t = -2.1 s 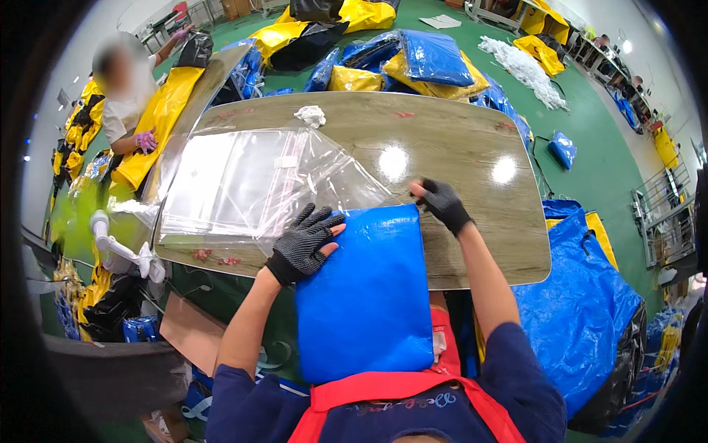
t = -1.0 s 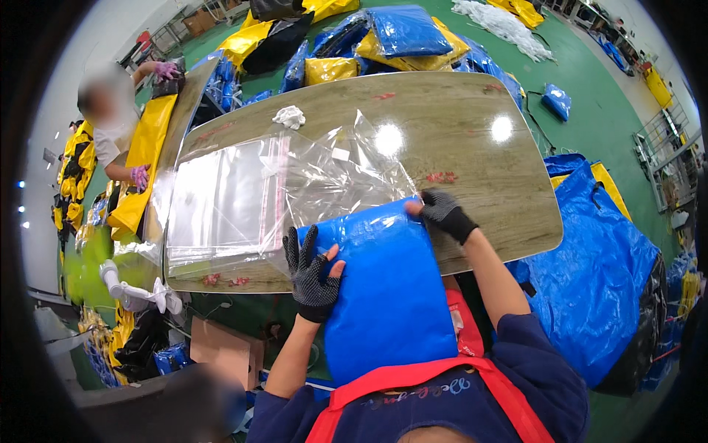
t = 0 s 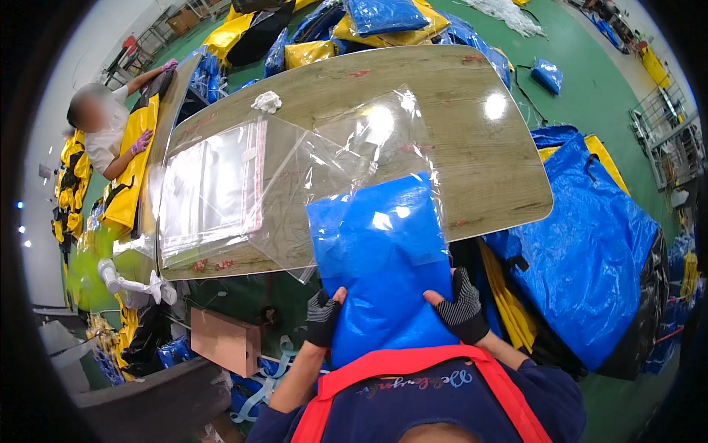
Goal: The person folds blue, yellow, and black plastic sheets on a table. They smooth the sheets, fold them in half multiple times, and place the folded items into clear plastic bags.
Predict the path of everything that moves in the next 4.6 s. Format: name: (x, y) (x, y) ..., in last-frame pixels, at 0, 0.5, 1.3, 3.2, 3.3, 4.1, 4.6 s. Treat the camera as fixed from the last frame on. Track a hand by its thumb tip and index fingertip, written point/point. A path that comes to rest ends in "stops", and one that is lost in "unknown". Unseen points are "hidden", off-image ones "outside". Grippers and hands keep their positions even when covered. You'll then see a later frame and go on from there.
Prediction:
folded blue plastic sheet: (383, 269) (391, 271) (413, 269) (513, 143) (517, 145) (518, 176) (397, 245)
clear plastic bag: (374, 183) (385, 204) (411, 225) (506, 125) (513, 129) (518, 176) (396, 229)
left hand: (345, 293)/(343, 285) (310, 249)/(321, 235) (377, 262)/(372, 241) (483, 177)/(521, 118) (475, 171)/(524, 117) (287, 127)/(324, 92) (323, 118)/(341, 128)
right hand: (424, 297)/(441, 267) (437, 282)/(429, 250) (463, 217)/(448, 213) (536, 208)/(577, 168) (528, 219)/(576, 175) (609, 157)/(598, 139) (469, 120)/(470, 123)

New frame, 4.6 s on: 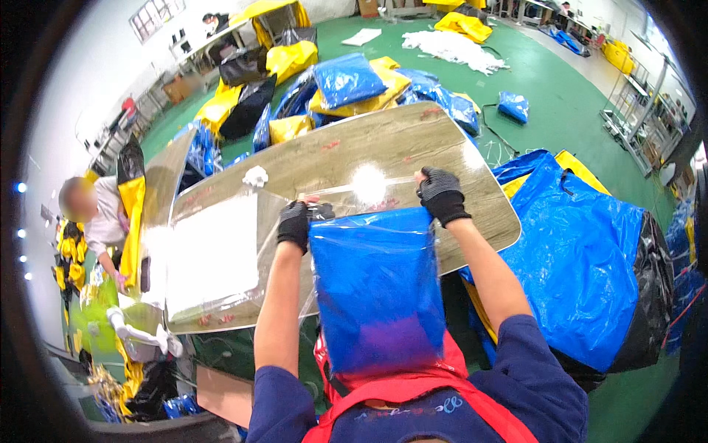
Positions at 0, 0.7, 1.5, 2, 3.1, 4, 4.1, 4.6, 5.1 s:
folded blue plastic sheet: (378, 290) (402, 300) (383, 287) (369, 288) (288, 147) (293, 106) stops
clear plastic bag: (376, 277) (398, 288) (383, 284) (369, 288) (290, 146) (293, 106) stops
blue plastic sheet with black end: (581, 255) (581, 255) (581, 255) (581, 255) (581, 255) (616, 273) (616, 256) (417, 250) (349, 227)
left hand: (308, 191)/(324, 198) (332, 205)/(342, 207) (284, 211)/(294, 210) (288, 283)/(292, 275) (246, 136)/(241, 127) (363, 244)/(372, 243) (358, 218)/(378, 224) (311, 193)/(304, 187) (188, 223)/(180, 218)
right hand: (425, 175)/(428, 178) (334, 205)/(340, 202) (421, 169)/(410, 180) (440, 254)/(428, 239) (537, 228)/(533, 230) (576, 218)/(571, 215) (564, 214)/(557, 201) (315, 399)/(290, 382) (456, 219)/(460, 200)

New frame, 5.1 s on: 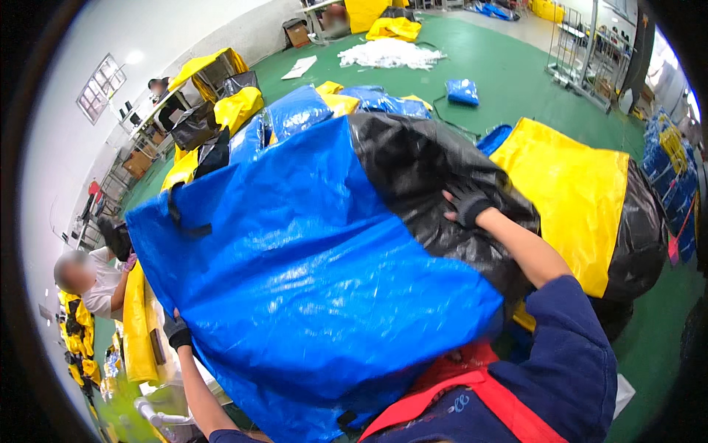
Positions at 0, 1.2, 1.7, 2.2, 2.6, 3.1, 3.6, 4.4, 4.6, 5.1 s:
blue plastic sheet with black end: (337, 266) (315, 243) (301, 268) (295, 256) (337, 261) (338, 266) (347, 286) (352, 290) (370, 281) (405, 258)
left hand: (181, 304)/(172, 301) (357, 289)/(345, 258) (378, 313)/(374, 281) (385, 304)/(382, 274) (340, 260)/(327, 234) (337, 297)/(319, 279) (288, 369)/(267, 358) (272, 363)/(245, 355) (289, 341)/(262, 328) (352, 234)/(329, 235)
right hand: (437, 222)/(435, 203) (357, 122)/(354, 103) (315, 128)/(305, 106) (346, 107)/(350, 100) (437, 267)/(414, 264) (433, 251)/(401, 251) (469, 290)/(460, 290) (454, 286)/(455, 285) (453, 283)/(452, 278) (502, 101)/(491, 83)

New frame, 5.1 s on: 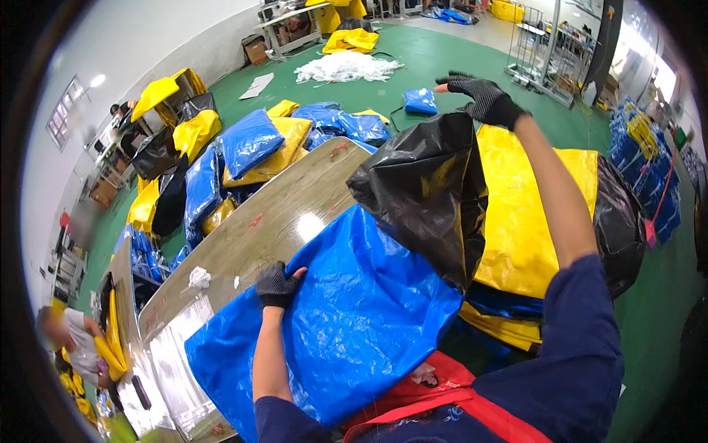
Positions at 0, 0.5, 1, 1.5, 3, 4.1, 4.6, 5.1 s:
blue plastic sheet with black end: (360, 293) (365, 296) (370, 299) (365, 298) (376, 297) (343, 296) (351, 297) (332, 303)
left hand: (302, 273)/(279, 275) (335, 293)/(319, 268) (346, 301)/(326, 274) (340, 246)/(320, 239) (332, 250)/(321, 264) (312, 238)/(302, 249) (332, 262)/(321, 239) (342, 382)/(323, 342)
right hand: (448, 119)/(434, 99) (439, 180)/(433, 169) (459, 126)/(463, 128) (439, 208)/(428, 189) (467, 170)/(471, 177) (409, 183)/(399, 166) (427, 288)/(412, 255) (419, 309)/(408, 301)

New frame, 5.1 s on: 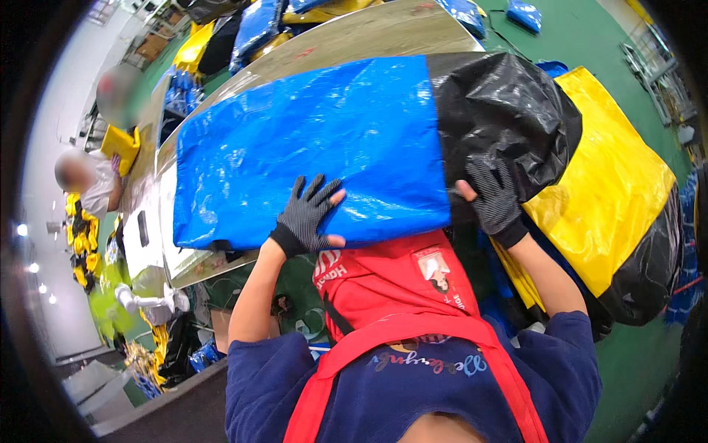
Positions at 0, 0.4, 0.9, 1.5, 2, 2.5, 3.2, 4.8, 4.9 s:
blue plastic sheet with black end: (371, 150) (325, 158) (345, 120) (367, 128) (350, 145) (363, 134) (374, 163) (363, 161) (369, 158)
left hand: (344, 243)/(343, 191) (283, 253)/(269, 222) (178, 193)/(177, 164) (195, 208)/(193, 194) (245, 274)/(243, 258) (392, 165)/(390, 119) (436, 167)/(450, 133) (383, 174)/(367, 135) (385, 174)/(370, 135)
right hand: (461, 199)/(454, 182) (505, 162)/(504, 160) (524, 142)/(528, 116) (533, 140)/(535, 126) (471, 157)/(473, 137) (475, 93)/(493, 60) (479, 178)/(479, 161) (484, 119)/(486, 73) (496, 118)/(501, 79)

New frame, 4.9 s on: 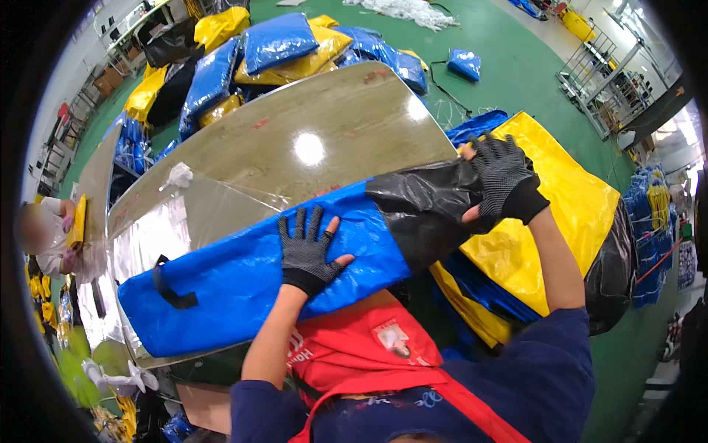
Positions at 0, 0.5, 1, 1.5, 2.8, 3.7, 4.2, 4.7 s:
blue plastic sheet with black end: (334, 244) (336, 239) (312, 245) (243, 270) (244, 280) (325, 245) (338, 269) (340, 245)
left hand: (349, 257)/(333, 217) (407, 228)/(392, 187) (407, 230)/(394, 190) (298, 298)/(291, 263) (132, 330)/(138, 317) (383, 203)/(365, 178) (359, 240)/(356, 204) (340, 281)/(304, 206)
right hand: (457, 199)/(462, 158) (471, 170)/(474, 164) (424, 217)/(427, 188) (300, 292)/(288, 268) (246, 276)/(242, 252) (312, 349)/(306, 336) (396, 295)/(394, 272) (415, 280)/(403, 252)

